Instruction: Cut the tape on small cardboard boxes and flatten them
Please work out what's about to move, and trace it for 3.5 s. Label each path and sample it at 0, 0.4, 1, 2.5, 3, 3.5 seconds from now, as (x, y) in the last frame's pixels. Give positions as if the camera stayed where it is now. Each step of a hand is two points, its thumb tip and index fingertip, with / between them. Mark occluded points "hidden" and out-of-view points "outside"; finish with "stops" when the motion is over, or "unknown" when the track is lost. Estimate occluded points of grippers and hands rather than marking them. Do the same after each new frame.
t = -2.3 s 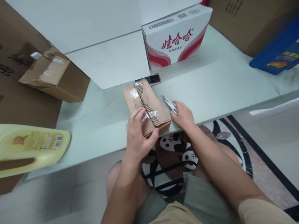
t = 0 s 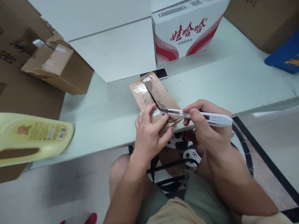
white utility knife: (200, 116) (200, 116) (206, 118) (200, 103) stops
left hand: (168, 126)/(168, 116) (168, 127)/(161, 120) (170, 127)/(161, 118) (122, 114)/(114, 110) (134, 112)/(137, 111) (137, 115)/(140, 107)
right hand: (186, 108)/(182, 115) (189, 108)/(183, 115) (190, 108)/(184, 115) (175, 115)/(172, 113) (170, 117)/(173, 101) (172, 116)/(178, 96)

